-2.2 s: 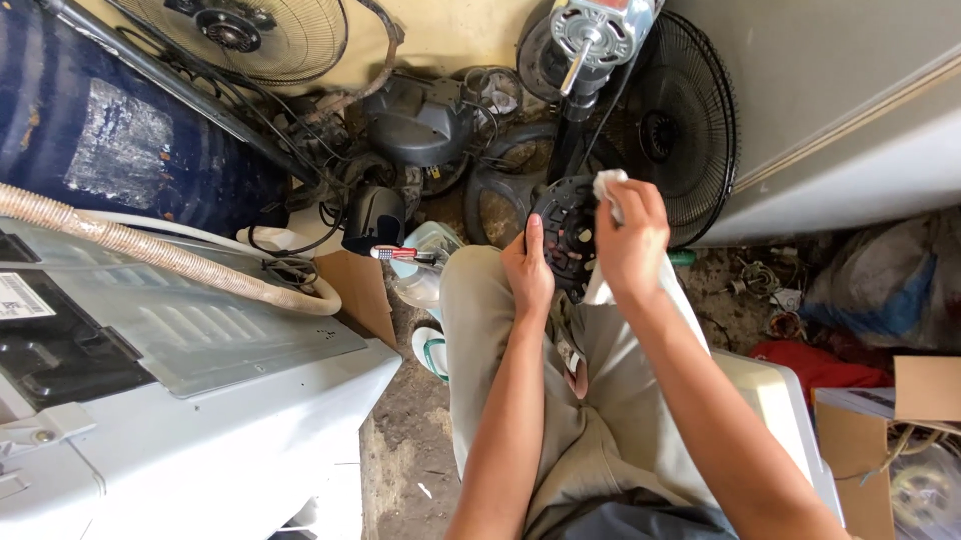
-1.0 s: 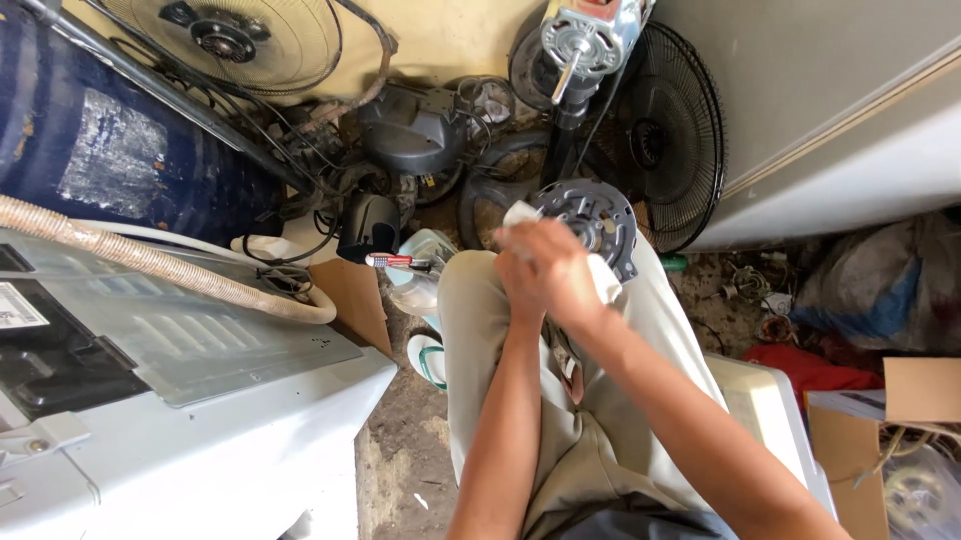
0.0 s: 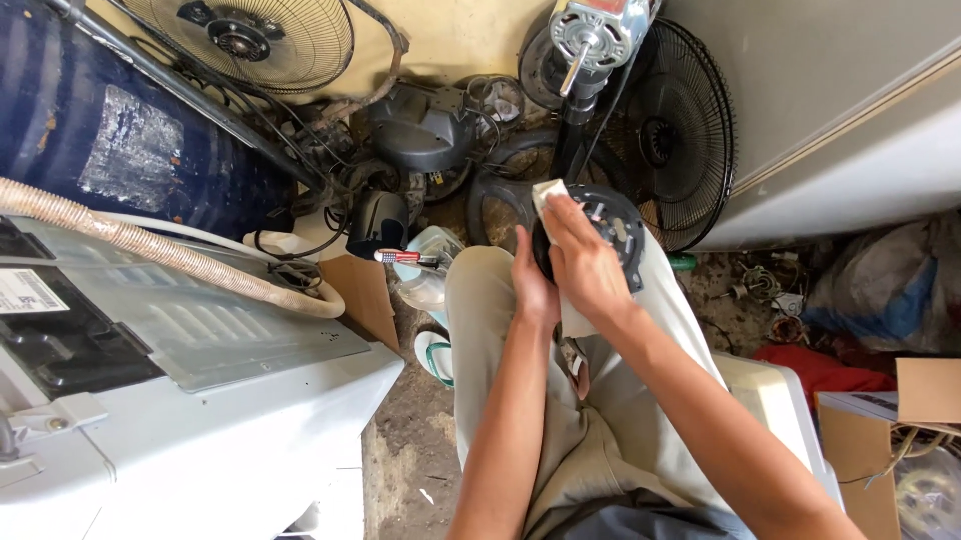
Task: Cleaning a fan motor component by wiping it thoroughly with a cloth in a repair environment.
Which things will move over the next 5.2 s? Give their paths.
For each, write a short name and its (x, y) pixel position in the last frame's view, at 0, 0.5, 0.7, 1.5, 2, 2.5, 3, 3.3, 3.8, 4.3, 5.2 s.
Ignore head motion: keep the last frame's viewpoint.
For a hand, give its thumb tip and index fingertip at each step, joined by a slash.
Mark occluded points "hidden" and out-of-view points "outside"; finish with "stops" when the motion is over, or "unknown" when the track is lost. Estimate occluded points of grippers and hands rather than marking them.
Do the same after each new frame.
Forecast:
round black plastic motor cover: (590, 239) (557, 220) (529, 218) (524, 209) (530, 210) (531, 210) (527, 215) (533, 219) (541, 239) (542, 233) (587, 275)
white cloth: (550, 199) (525, 221) (555, 240) (561, 258) (544, 261) (570, 232) (583, 251) (587, 286) (602, 287) (600, 286) (591, 230)
left hand: (515, 225)/(549, 216) (500, 217)/(531, 218) (473, 213)/(509, 194) (467, 215)/(491, 191) (472, 215)/(499, 189) (474, 216)/(507, 186) (468, 217)/(496, 190) (473, 218)/(487, 199) (498, 217)/(498, 208) (496, 210)/(498, 228) (567, 232)/(561, 255)
right hand: (556, 243)/(541, 214) (533, 275)/(522, 239) (562, 288)/(553, 252) (552, 294)/(546, 270) (542, 282)/(535, 269) (568, 245)/(561, 238) (590, 225)/(587, 212) (581, 254)/(591, 238) (603, 237)/(605, 230) (599, 246)/(600, 240) (587, 223)/(580, 212)

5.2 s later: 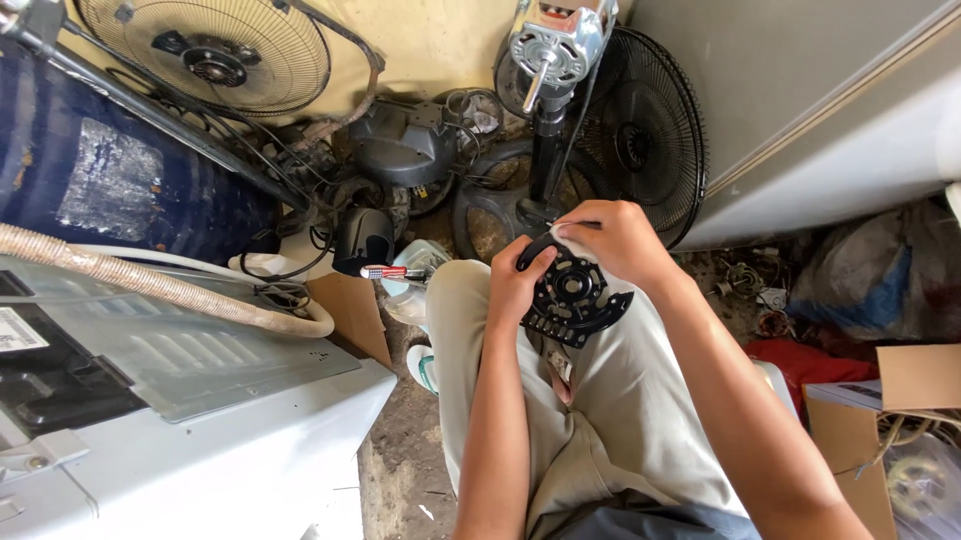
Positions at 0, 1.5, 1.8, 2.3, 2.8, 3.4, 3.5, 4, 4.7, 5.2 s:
round black plastic motor cover: (571, 285) (547, 232) (563, 235) (566, 237) (556, 236) (563, 243) (560, 243) (545, 253) (575, 250) (576, 259)
white cloth: (571, 240) (541, 241) (559, 236) (548, 222) (554, 264) (564, 243) (560, 246) (537, 263) (539, 216) (534, 217)
left hand: (548, 243)/(543, 266) (484, 233)/(534, 224) (503, 230)/(549, 219) (503, 230)/(550, 220) (491, 239)/(528, 223) (497, 244)/(537, 234) (496, 246)/(532, 237) (487, 249)/(523, 240) (509, 243)/(538, 251) (520, 243)/(547, 241)
right hand: (567, 234)/(559, 223) (548, 267)/(536, 252) (562, 226)/(564, 213) (543, 221)/(541, 207) (552, 279)/(547, 268) (562, 245)/(559, 234) (554, 253)/(552, 243) (540, 282)/(536, 282) (538, 235)/(527, 227) (541, 216)/(538, 211)

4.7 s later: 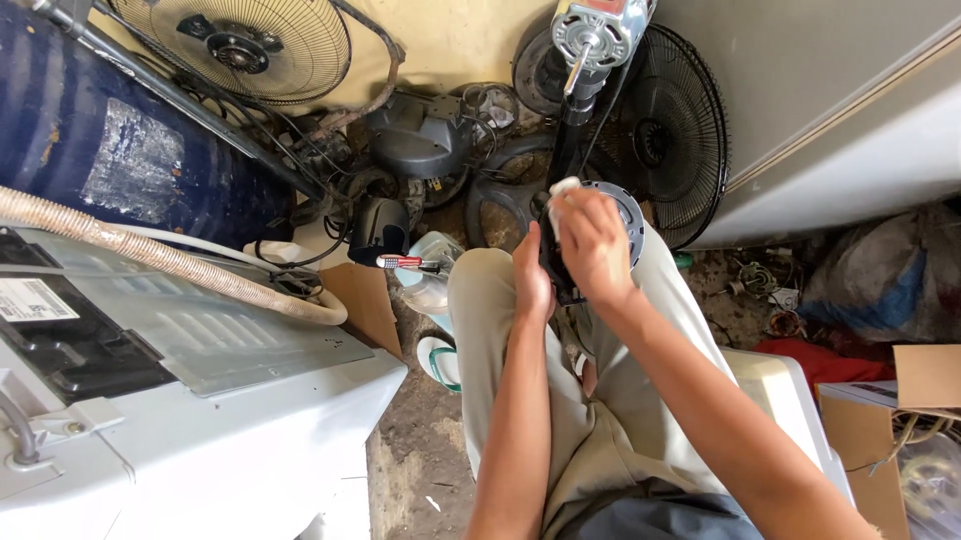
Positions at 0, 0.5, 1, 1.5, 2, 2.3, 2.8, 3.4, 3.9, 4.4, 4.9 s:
round black plastic motor cover: (592, 237) (593, 245) (588, 247) (572, 241) (534, 221) (550, 218) (562, 220) (541, 234) (538, 250) (554, 249) (559, 263)
white cloth: (562, 197) (556, 198) (549, 214) (605, 216) (570, 263) (533, 266) (528, 248) (604, 275) (584, 296) (600, 289) (600, 301)
left hand: (527, 229)/(555, 237) (537, 228)/(564, 228) (538, 232)/(549, 217) (517, 220)/(538, 223) (476, 211)/(502, 208) (485, 211)/(513, 209) (498, 225)/(528, 226) (498, 227)/(491, 216) (514, 241)/(505, 243) (520, 247)/(519, 251) (527, 264)/(524, 268)
right hand: (560, 215)/(550, 207) (562, 198)/(561, 192) (555, 213)/(551, 208) (611, 209)/(608, 191) (577, 263)/(571, 255) (537, 282)/(531, 277) (531, 263)/(522, 256) (599, 238)/(587, 235) (578, 265)/(586, 277) (587, 256)/(600, 268) (574, 278)/(587, 275)

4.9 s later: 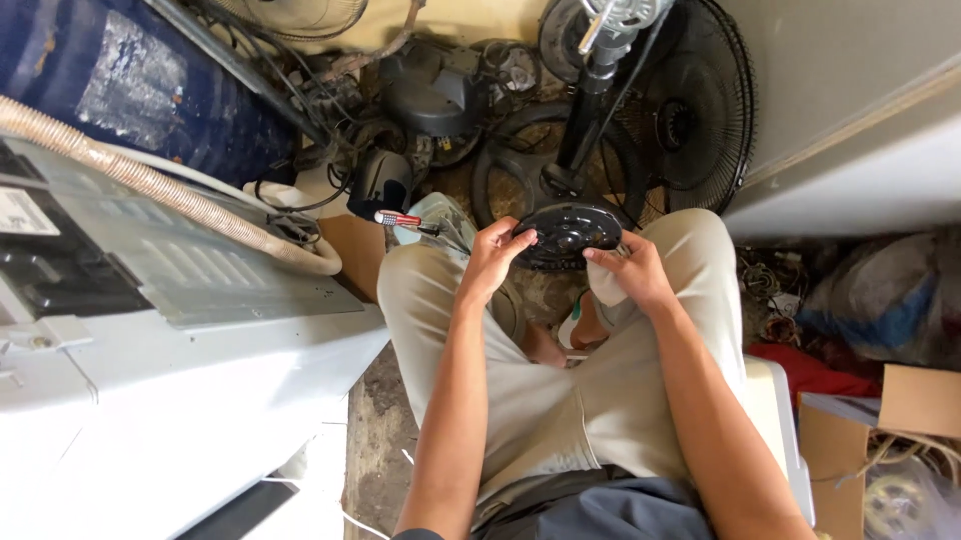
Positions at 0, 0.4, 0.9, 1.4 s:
round black plastic motor cover: (568, 235) (573, 219) (634, 43) (622, 20)
white cloth: (604, 280) (604, 264) (659, 133) (644, 113)
left hand: (534, 232)/(531, 236) (522, 239)/(491, 217) (526, 232)/(504, 219) (512, 221)/(505, 215)
right hand: (580, 253)/(594, 252) (586, 236)/(594, 235) (653, 86)/(661, 92) (650, 64)/(652, 55)

